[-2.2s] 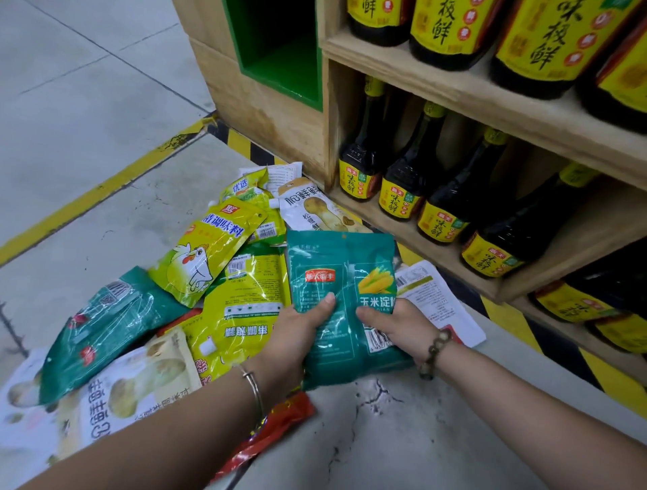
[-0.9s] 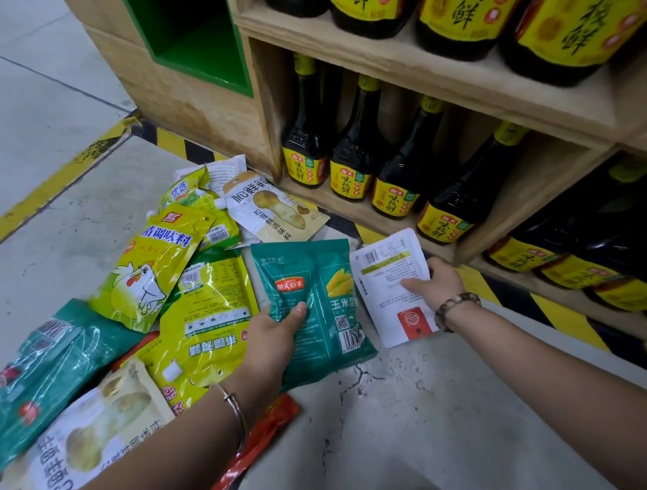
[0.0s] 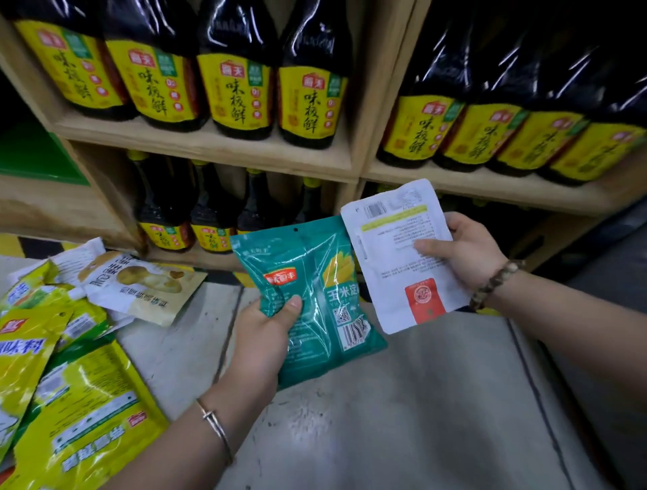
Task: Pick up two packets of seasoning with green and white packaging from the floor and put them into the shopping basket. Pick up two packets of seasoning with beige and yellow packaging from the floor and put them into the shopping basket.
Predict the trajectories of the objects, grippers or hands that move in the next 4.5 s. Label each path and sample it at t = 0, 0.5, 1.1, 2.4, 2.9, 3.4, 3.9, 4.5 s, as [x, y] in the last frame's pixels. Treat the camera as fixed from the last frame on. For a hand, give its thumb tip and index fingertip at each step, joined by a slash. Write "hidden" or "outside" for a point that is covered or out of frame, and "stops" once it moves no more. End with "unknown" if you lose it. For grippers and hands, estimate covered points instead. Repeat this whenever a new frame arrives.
teal corn starch packet: [308, 298] [424, 246] outside outside outside outside outside hidden
white packet with yellow stripe and red label: [404, 256] [558, 214] outside outside outside outside outside hidden
left hand: [299, 295]/[304, 291] [409, 242]/[419, 237] outside outside outside outside [641, 205]/outside [96, 297]/[60, 238]
right hand: [413, 243]/[422, 225] [563, 199]/[594, 175] outside outside outside outside outside [204, 257]/[183, 215]

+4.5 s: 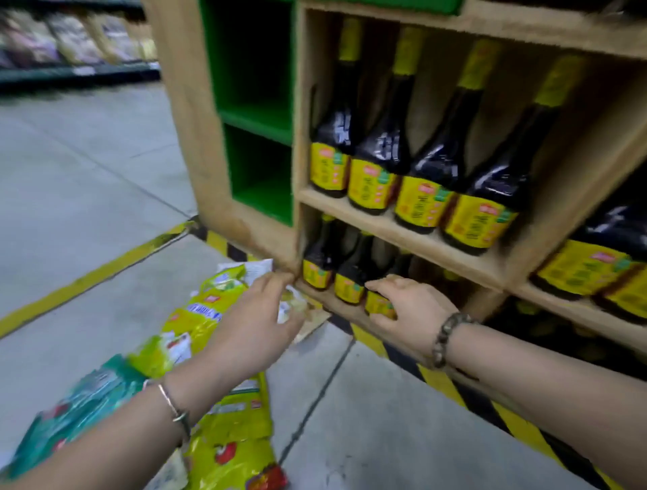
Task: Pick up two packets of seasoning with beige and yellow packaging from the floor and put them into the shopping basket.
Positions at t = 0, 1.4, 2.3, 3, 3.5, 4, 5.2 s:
beige mushroom seasoning spout pouch: [301, 311] [281, 283] [174, 416] [186, 422] [194, 411] [256, 367] outside
yellow spout pouch with green base: hidden [226, 380] [226, 380] [230, 379] [239, 367] [318, 335] outside
left hand: [302, 308]/[296, 265] [214, 358]/[206, 346] [171, 411]/[167, 400] [179, 415]/[176, 405] [185, 395]/[186, 393] [245, 349]/[249, 348] outside
right hand: [365, 307]/[359, 273] [301, 291]/[296, 281] [264, 346]/[270, 359] [219, 350]/[249, 367] [249, 349]/[254, 350] [336, 328]/[339, 324] outside

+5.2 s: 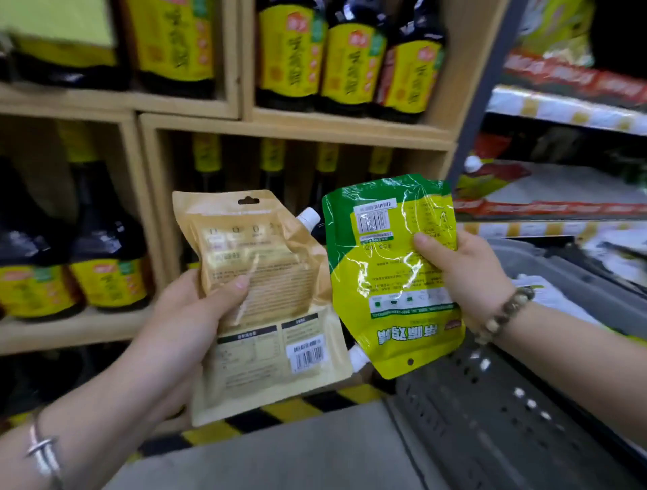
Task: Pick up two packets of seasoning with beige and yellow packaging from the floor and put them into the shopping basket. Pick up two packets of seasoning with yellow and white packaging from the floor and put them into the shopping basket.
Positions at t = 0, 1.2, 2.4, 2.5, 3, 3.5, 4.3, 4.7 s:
beige mushroom seasoning spout pouch: [265, 303] [616, 353] [598, 366] [603, 364] hidden hidden hidden hidden
yellow spout pouch with green base: [396, 273] outside outside outside outside hidden hidden hidden
left hand: [246, 275]/[253, 264] [554, 331]/[539, 326] [594, 397]/[573, 335] [579, 376]/[570, 327] [414, 304]/[417, 260] outside outside outside
right hand: [411, 233]/[402, 241] [639, 319]/outside [601, 350]/[590, 317] [596, 345]/[591, 311] [434, 305]/[420, 259] [28, 438]/[14, 380] outside outside

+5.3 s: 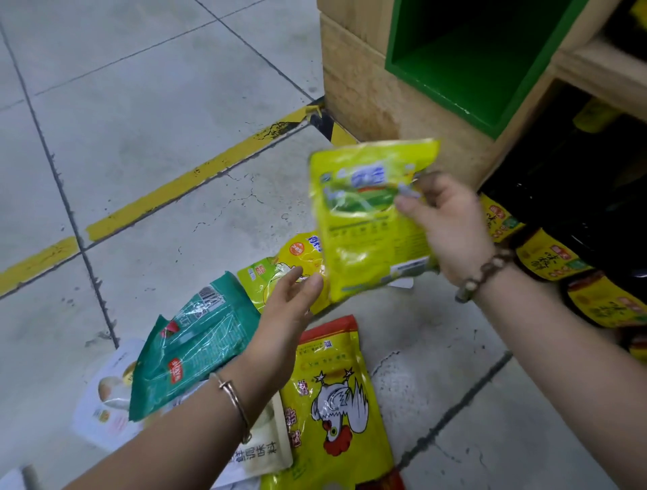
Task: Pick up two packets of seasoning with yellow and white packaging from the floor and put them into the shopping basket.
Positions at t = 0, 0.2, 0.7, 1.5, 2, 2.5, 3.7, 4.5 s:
yellow-green seasoning packet with blue lettering: [374, 217] [321, 285] [295, 304] [292, 302] hidden hidden hidden hidden
white starch packet with pink lettering: [401, 282] [401, 282] [376, 225] [459, 212] hidden hidden hidden hidden
left hand: [321, 278]/[315, 265] [316, 286]/[316, 279] [287, 290]/[284, 285] [288, 295]/[287, 290] unknown
right hand: [383, 208]/[395, 202] [329, 256]/[337, 251] [384, 220]/[409, 218] [462, 221]/[469, 216] unknown

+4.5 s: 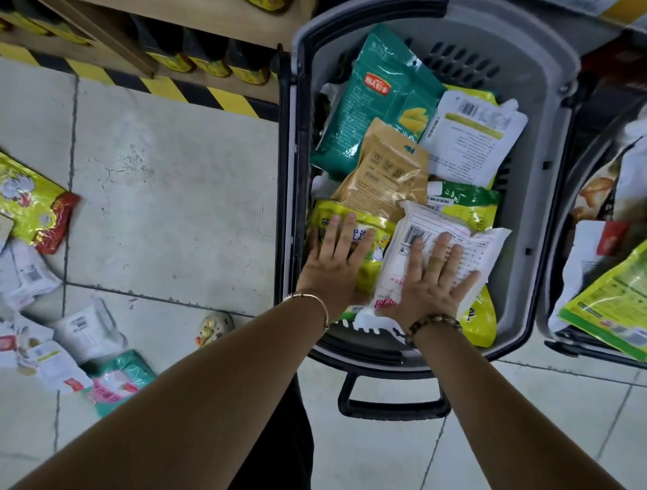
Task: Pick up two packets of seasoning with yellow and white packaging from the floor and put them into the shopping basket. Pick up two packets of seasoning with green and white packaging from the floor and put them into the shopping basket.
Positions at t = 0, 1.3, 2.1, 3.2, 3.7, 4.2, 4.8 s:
yellow-green seasoning packet with blue lettering: [349, 253] [346, 287] stops
white starch packet with pink lettering: [437, 268] [425, 297] stops
teal and pink sweet potato starch packet: [119, 382] [119, 382] [119, 382] [113, 392] [50, 455] outside [133, 401]
white matsutake packet with red label: [56, 366] [56, 366] [56, 366] [40, 384] outside [60, 384] [278, 340]
left hand: [359, 281]/[367, 223] [27, 420]/[13, 410] [76, 433]/[90, 437] [110, 395]/[107, 400] [46, 457]/[42, 458] outside [111, 411]/[113, 412]
right hand: [364, 303]/[434, 235] [76, 361]/[70, 324] [37, 398]/[28, 393] [47, 373]/[43, 375] outside [61, 364]/[48, 367] [296, 330]/[293, 316]

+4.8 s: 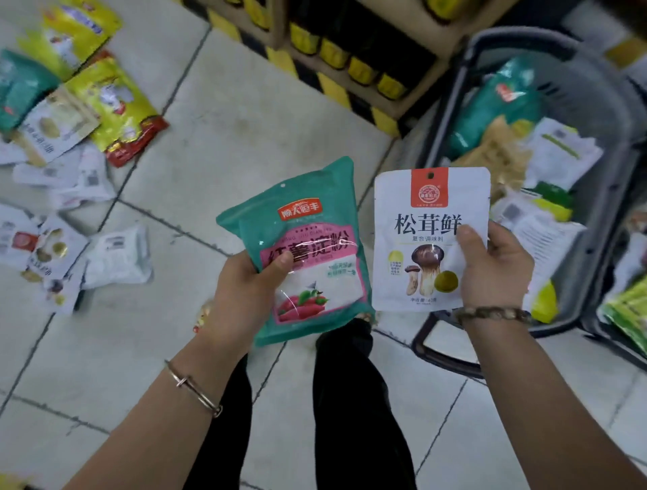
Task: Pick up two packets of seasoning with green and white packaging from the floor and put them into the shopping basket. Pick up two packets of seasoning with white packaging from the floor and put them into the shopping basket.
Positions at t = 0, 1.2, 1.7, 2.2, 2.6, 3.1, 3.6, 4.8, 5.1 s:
teal and pink sweet potato starch packet: [303, 253] [489, 159] [482, 162] [480, 161] [492, 167] [492, 167] [492, 167] hidden hidden
white matsutake packet with red label: [431, 239] [553, 196] [567, 185] [562, 183] [564, 186] [564, 186] hidden hidden hidden
left hand: [290, 251]/[302, 248] [487, 127]/[483, 120] [520, 166]/[516, 130] [512, 169]/[515, 132] [483, 170]/[502, 145] [251, 202]/[245, 173] [12, 280]/[6, 258] [65, 276]/[76, 280] [65, 274]/[71, 273]
right hand: [461, 227]/[465, 213] [589, 198]/[597, 185] [528, 178]/[534, 164] [513, 183]/[521, 168] [522, 192]/[531, 173] [344, 177]/[338, 146] [73, 210]/[67, 191] [45, 233]/[67, 230] [52, 235]/[64, 227]

